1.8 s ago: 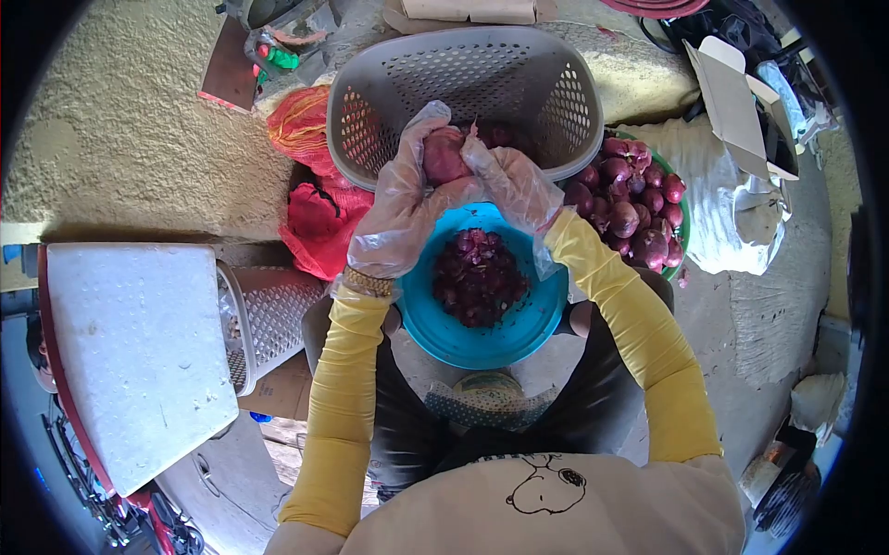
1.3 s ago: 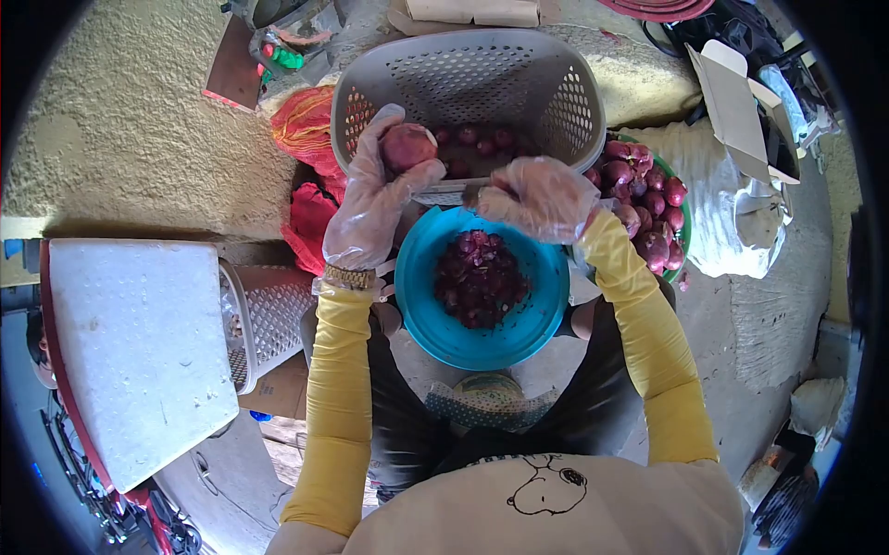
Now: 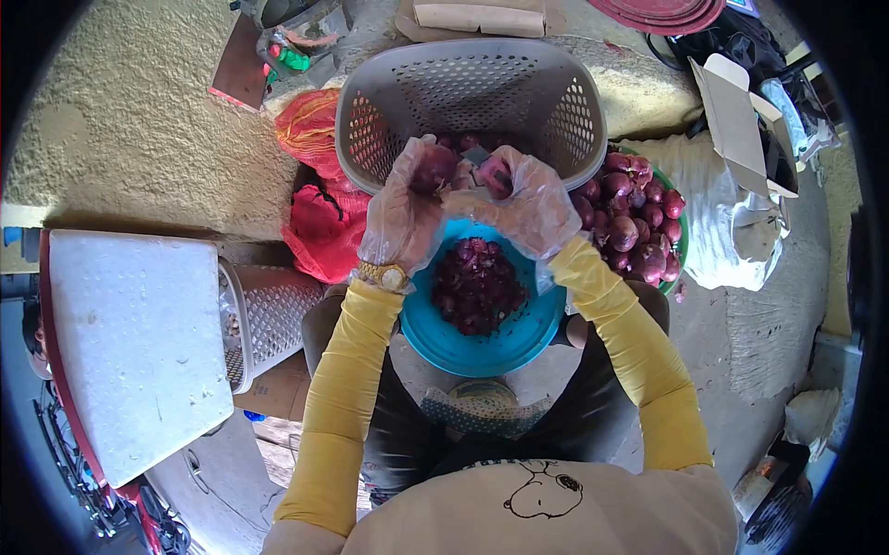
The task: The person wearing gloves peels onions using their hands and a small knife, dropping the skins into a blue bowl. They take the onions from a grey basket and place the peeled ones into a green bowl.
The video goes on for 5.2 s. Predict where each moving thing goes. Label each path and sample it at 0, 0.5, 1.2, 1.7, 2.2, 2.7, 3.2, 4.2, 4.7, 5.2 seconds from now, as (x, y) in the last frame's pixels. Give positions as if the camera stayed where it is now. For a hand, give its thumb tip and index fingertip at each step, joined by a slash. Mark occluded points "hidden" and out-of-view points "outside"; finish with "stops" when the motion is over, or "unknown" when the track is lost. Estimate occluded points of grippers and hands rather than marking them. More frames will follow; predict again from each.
large red onion: (433, 169) (438, 173) (406, 179) (420, 182) (423, 227) (439, 239) (445, 241) (448, 239) (458, 247) (406, 225)
pink utility knife: (493, 173) (492, 171) (503, 190) (499, 313) (507, 316) (526, 296) (502, 288) (487, 279) (489, 283) (509, 286)
left hand: (412, 147)/(432, 144) (415, 152)/(429, 147) (389, 156)/(403, 144) (444, 202)/(424, 145) (452, 250)/(418, 188) (462, 255)/(430, 199) (469, 259)/(428, 200) (472, 256)/(435, 201) (480, 261)/(446, 204) (366, 208)/(408, 194)
right hand: (448, 220)/(484, 184) (455, 186)/(469, 188) (470, 193)/(477, 201) (511, 297)/(492, 283) (509, 327)/(502, 283) (514, 339)/(536, 279) (501, 338)/(522, 277) (484, 319)/(504, 262) (483, 323)/(505, 269) (515, 309)/(511, 272)

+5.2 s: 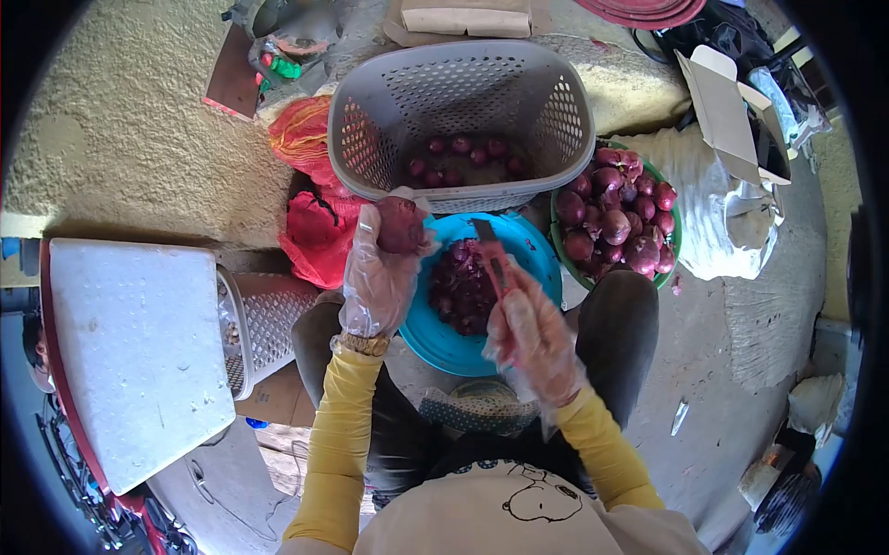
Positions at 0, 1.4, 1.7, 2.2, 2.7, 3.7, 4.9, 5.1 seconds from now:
large red onion: (399, 225) (403, 156) (402, 158) (418, 157) (438, 178) (437, 178) (426, 178) (412, 175)
pink utility knife: (501, 280) (458, 150) (460, 149) (484, 142) (493, 163) (490, 165) (472, 216) (468, 238)
left hand: (359, 209)/(399, 194) (364, 126)/(403, 125) (362, 128)/(403, 124) (378, 130)/(420, 131) (416, 134)/(466, 156) (420, 134)/(467, 160) (394, 138)/(440, 154) (380, 139)/(429, 148)
right hand: (508, 302)/(503, 267) (473, 165)/(455, 163) (474, 161)/(456, 162) (479, 159)/(472, 148) (465, 197)/(501, 158) (464, 197)/(495, 161) (452, 246)/(475, 210) (452, 282)/(478, 250)

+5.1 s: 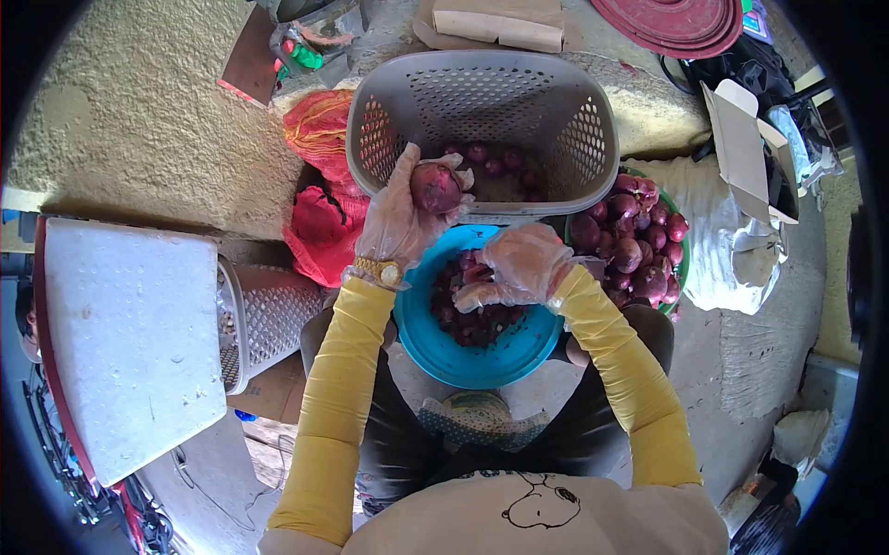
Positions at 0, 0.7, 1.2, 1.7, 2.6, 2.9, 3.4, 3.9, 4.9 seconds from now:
large red onion: (436, 187) (435, 189) (458, 200) (459, 202) (462, 202) (455, 194) (457, 196) (459, 200) (461, 203)
pink utility knife: (486, 258) (486, 253) (499, 201) (497, 204) (502, 206) (488, 243) (499, 213) (504, 197) (505, 201)
left hand: (407, 146)/(457, 161) (414, 154)/(445, 156) (464, 194)/(469, 172) (446, 168)/(469, 175) (446, 161)/(480, 170) (434, 152)/(470, 162) (433, 152)/(473, 164) (440, 153)/(478, 168) (453, 158)/(488, 178)
right hand: (467, 302)/(494, 270) (469, 299)/(495, 256) (464, 233)/(498, 209) (464, 231)/(498, 206) (472, 220)/(500, 214) (464, 271)/(495, 243) (472, 253)/(498, 205) (478, 239)/(513, 196) (479, 241)/(506, 196)

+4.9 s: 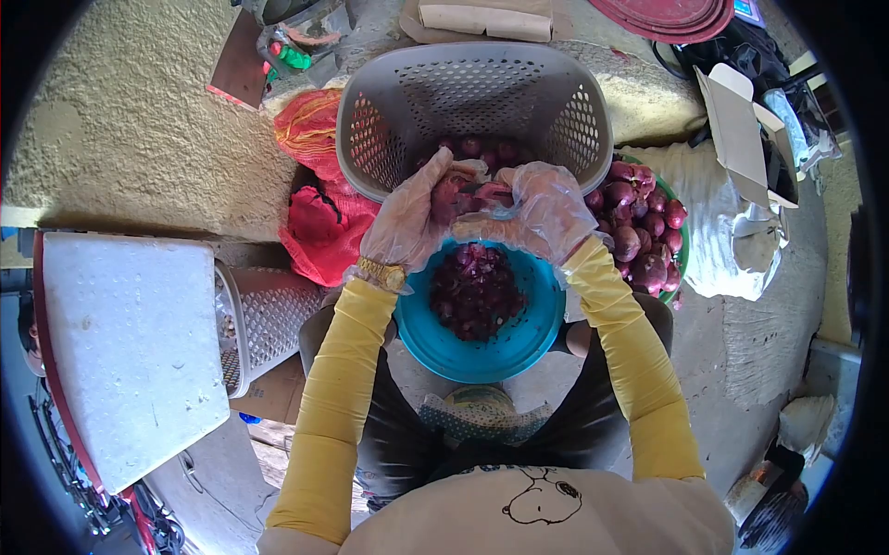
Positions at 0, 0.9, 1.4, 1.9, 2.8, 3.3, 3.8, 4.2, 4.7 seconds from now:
large red onion: (451, 197) (453, 199) (455, 200) (454, 199) (454, 198) (454, 199) (455, 200) (448, 194) (432, 186)
pink utility knife: (496, 193) (496, 197) (496, 207) (496, 198) (492, 216) (495, 197) (496, 202) (487, 219) (481, 249)
left hand: (441, 151)/(477, 170) (442, 152)/(479, 174) (446, 157)/(479, 181) (443, 153)/(480, 175) (437, 149)/(473, 172) (441, 152)/(478, 175) (441, 151)/(476, 177) (429, 148)/(464, 166) (408, 144)/(448, 157)
right hand: (471, 234)/(497, 187) (470, 235)/(497, 198) (471, 236)/(507, 212) (471, 241)/(500, 196) (466, 252)/(502, 210) (466, 235)/(496, 197) (466, 225)/(488, 196) (460, 245)/(482, 211) (463, 284)/(500, 254)

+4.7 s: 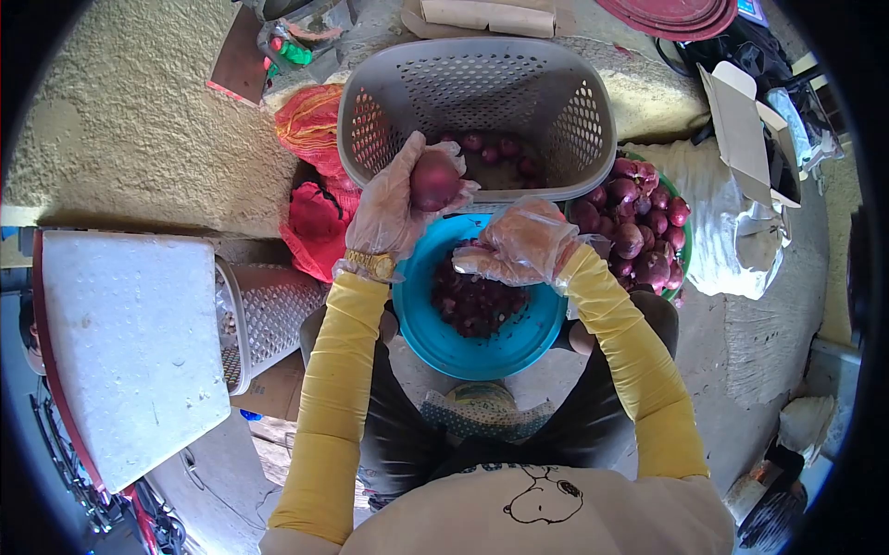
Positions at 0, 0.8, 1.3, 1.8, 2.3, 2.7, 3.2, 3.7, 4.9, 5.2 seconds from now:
large red onion: (435, 182) (452, 182) (455, 183) (458, 185) (458, 186) (456, 183) (455, 181) (456, 183) (434, 179) (452, 185)
pink utility knife: (483, 246) (498, 185) (500, 182) (504, 183) (510, 182) (505, 180) (502, 184) (502, 189) (485, 231) (495, 186)
left hand: (410, 139)/(451, 152) (432, 143)/(456, 145) (439, 149)/(458, 148) (443, 147)/(468, 150) (442, 148)/(465, 153) (435, 144)/(463, 150) (435, 146)/(465, 145) (436, 142)/(467, 146) (414, 142)/(446, 146) (452, 176)/(459, 157)
right hand: (466, 280)/(503, 250) (463, 218)/(493, 188) (463, 210)/(492, 190) (473, 196)/(499, 188) (474, 193)/(510, 182) (474, 202)/(509, 177) (469, 215)/(502, 183) (467, 210)/(496, 194) (464, 275)/(488, 234) (458, 218)/(487, 193)

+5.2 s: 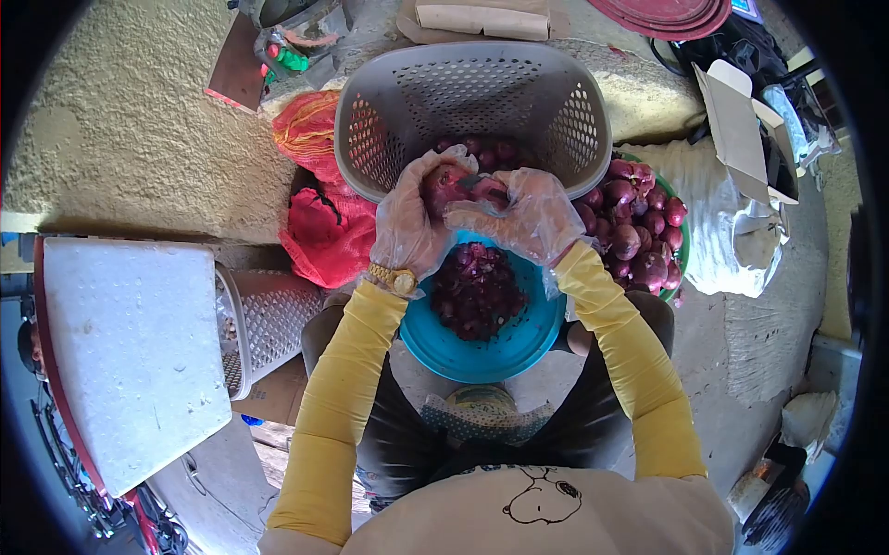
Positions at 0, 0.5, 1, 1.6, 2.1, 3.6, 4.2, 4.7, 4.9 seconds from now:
large red onion: (447, 190) (449, 190) (451, 189) (455, 186) (438, 183) (425, 185) (427, 188) (450, 197) (450, 197)
pink utility knife: (490, 190) (490, 193) (493, 192) (496, 191) (480, 239) (474, 258) (483, 219) (488, 200) (488, 201)
left hand: (447, 181)/(454, 163) (459, 191)/(450, 159) (461, 189)/(452, 153) (435, 152)/(462, 151) (412, 143)/(444, 151) (395, 145)/(435, 154) (400, 147)/(441, 154) (431, 152)/(469, 170) (432, 154)/(470, 172)
right hand: (454, 223)/(482, 197) (453, 220)/(480, 198) (453, 215)/(480, 194) (458, 209)/(484, 194) (458, 267)/(487, 234) (450, 288)/(487, 262) (459, 272)/(482, 225) (462, 242)/(495, 198) (460, 240)/(494, 200)

